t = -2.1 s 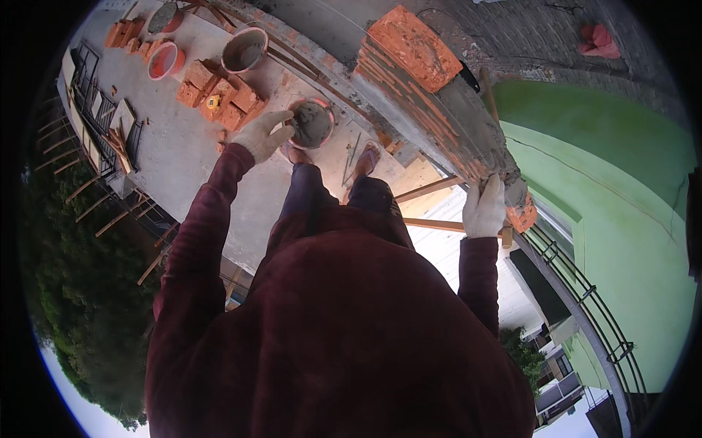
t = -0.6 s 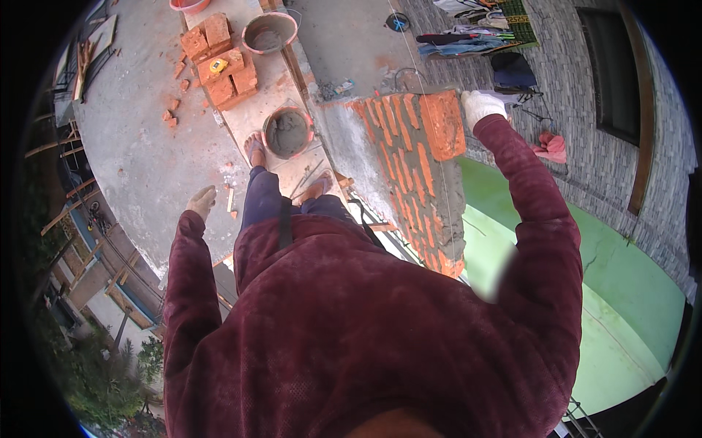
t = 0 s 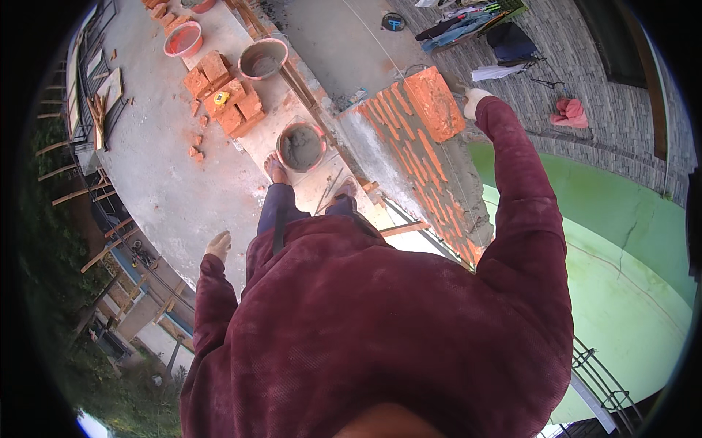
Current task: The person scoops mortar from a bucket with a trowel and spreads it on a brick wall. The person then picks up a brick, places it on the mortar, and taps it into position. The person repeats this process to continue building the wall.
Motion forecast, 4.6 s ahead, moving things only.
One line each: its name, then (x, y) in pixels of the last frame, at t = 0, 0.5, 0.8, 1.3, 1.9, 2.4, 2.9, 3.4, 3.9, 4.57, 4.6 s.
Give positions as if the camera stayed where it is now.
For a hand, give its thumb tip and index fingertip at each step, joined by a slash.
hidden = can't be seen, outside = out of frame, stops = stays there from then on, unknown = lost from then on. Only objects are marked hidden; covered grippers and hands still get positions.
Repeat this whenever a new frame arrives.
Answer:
orange mortar bucket with wire handle: (301, 147) (301, 147) (301, 147) (301, 147) (301, 147) (301, 147) (314, 151) (315, 158) (309, 152) (315, 168) (312, 167)
steel trowel with wooden handle: (452, 84) (493, 130) (422, 153) (389, 193) (290, 134) (305, 137) (328, 158) (318, 174) (319, 175) (481, 235) (486, 237)
left hand: (227, 234)/(228, 229) (230, 220)/(230, 213) (242, 188)/(241, 181) (265, 218)/(257, 212) (308, 231)/(295, 223) (278, 151)/(270, 150) (304, 156)/(300, 161) (304, 165)/(301, 166) (292, 162)/(287, 162) (278, 163)/(282, 154) (276, 162)/(280, 155)
right hand: (468, 103)/(467, 99) (507, 182)/(507, 164) (417, 176)/(425, 168) (398, 225)/(400, 218) (301, 136)/(302, 135) (325, 145)/(324, 137) (341, 170)/(340, 167) (324, 192)/(327, 188) (332, 199)/(330, 195) (476, 275)/(473, 265) (483, 275)/(481, 265)

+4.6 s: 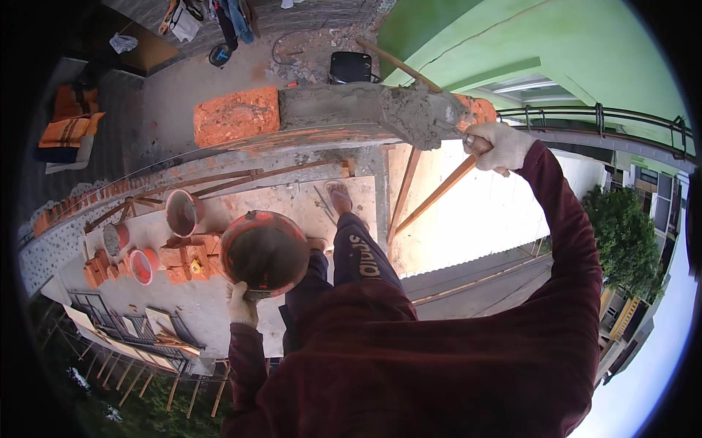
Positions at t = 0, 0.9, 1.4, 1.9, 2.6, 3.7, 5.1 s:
orange mortar bucket with wire handle: (264, 253) (247, 259) (250, 266) (246, 275) (239, 267) (230, 251) (252, 251)
steel trowel with wooden handle: (441, 123) (444, 121) (435, 117) (411, 73) (398, 168) (218, 214) (268, 252)
left hand: (243, 283)/(239, 275) (228, 293)/(225, 286) (232, 296)/(230, 291) (233, 306)/(231, 300) (217, 301)/(217, 294) (197, 267)/(192, 268) (216, 262)/(212, 263)
right hand: (484, 164)/(473, 153) (472, 143)/(477, 146) (465, 137)/(472, 141) (453, 98)/(449, 90) (379, 187)/(379, 186) (277, 216)/(267, 202) (312, 282)/(309, 271)

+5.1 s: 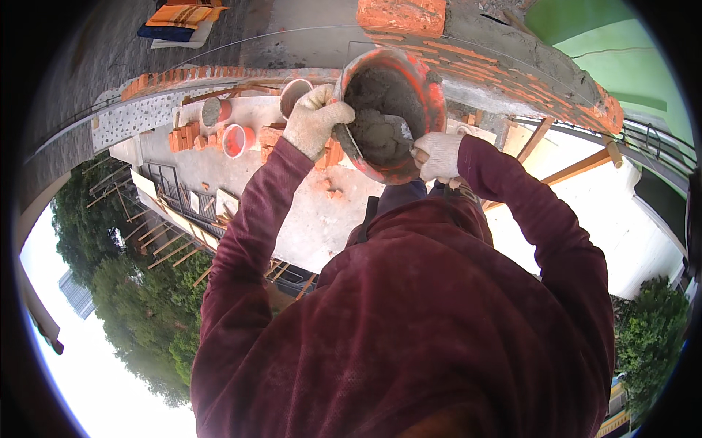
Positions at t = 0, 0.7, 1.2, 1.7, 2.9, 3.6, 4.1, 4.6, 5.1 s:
orange mortar bucket with wire handle: (389, 115) (400, 107) (334, 130) (342, 125) (335, 133) (304, 115) (311, 90) (315, 104) (377, 97)
steel trowel with wooden handle: (395, 134) (495, 118) (601, 94) (587, 138) (556, 93) (495, 199) (461, 213) (518, 170) (387, 48)
left hand: (348, 110)/(343, 111) (355, 116)/(351, 107) (294, 147)/(292, 132) (303, 145)/(301, 133) (301, 143)/(300, 134) (317, 99)/(316, 93) (341, 78)/(339, 74) (269, 110)/(268, 106) (323, 95)/(313, 103)
right hand: (426, 179)/(426, 168) (478, 182)/(479, 180) (582, 96)/(580, 83) (557, 148)/(555, 133) (544, 114)/(538, 122) (470, 205)/(475, 206) (441, 214)/(440, 215) (514, 218)/(515, 216) (469, 82)/(463, 62)

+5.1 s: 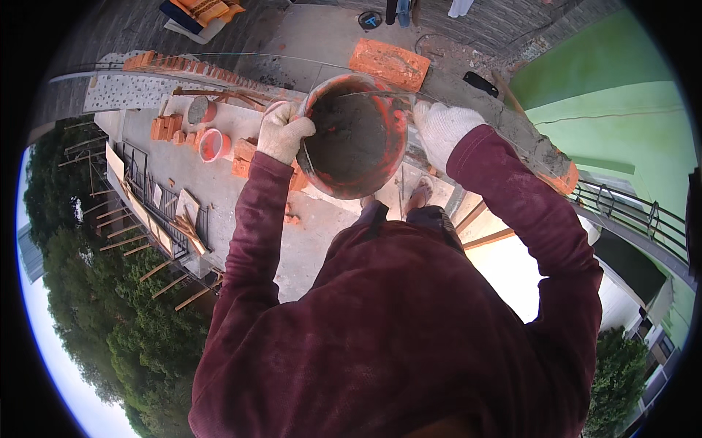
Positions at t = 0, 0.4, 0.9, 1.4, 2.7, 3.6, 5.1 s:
orange mortar bucket with wire handle: (351, 136) (343, 128) (325, 128) (342, 102) (319, 128) (321, 126) (308, 152)
steel trowel with wooden handle: (371, 95) (358, 132) (332, 137) (378, 120) (559, 172) (510, 200) (565, 203)
left hand: (307, 123)/(297, 128) (308, 102)/(296, 107) (290, 104)/(277, 111) (300, 82)/(287, 89) (275, 121)/(266, 121) (274, 125)/(272, 120) (269, 153)/(266, 146)
right hand: (432, 137)/(431, 120) (407, 173)/(408, 157) (374, 184)/(383, 167) (404, 152)/(410, 158) (529, 175)/(526, 168) (530, 219)/(524, 203) (562, 217)/(552, 223)

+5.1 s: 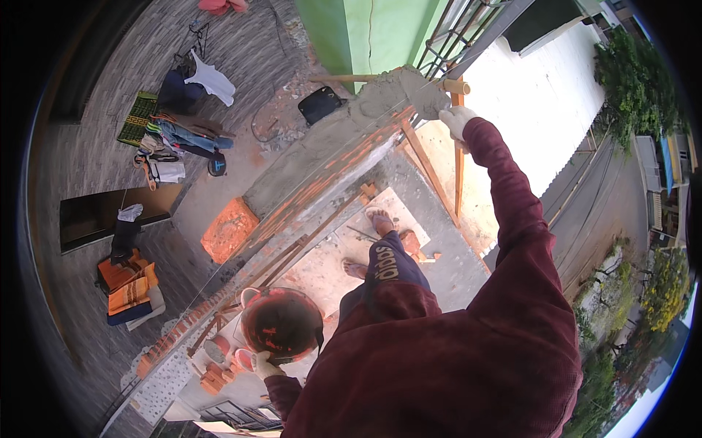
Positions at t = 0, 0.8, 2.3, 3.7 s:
orange mortar bucket with wire handle: (282, 324) (282, 328) (312, 336) (303, 326)
steel trowel with wooden handle: (429, 101) (413, 113) (309, 123) (366, 88)
left hand: (266, 354)/(260, 353) (262, 357)/(256, 353) (311, 364)/(306, 363) (304, 355)/(298, 353)
right hand: (441, 112)/(446, 125) (421, 136)/(403, 142) (358, 133)/(358, 124) (396, 83)/(398, 80)

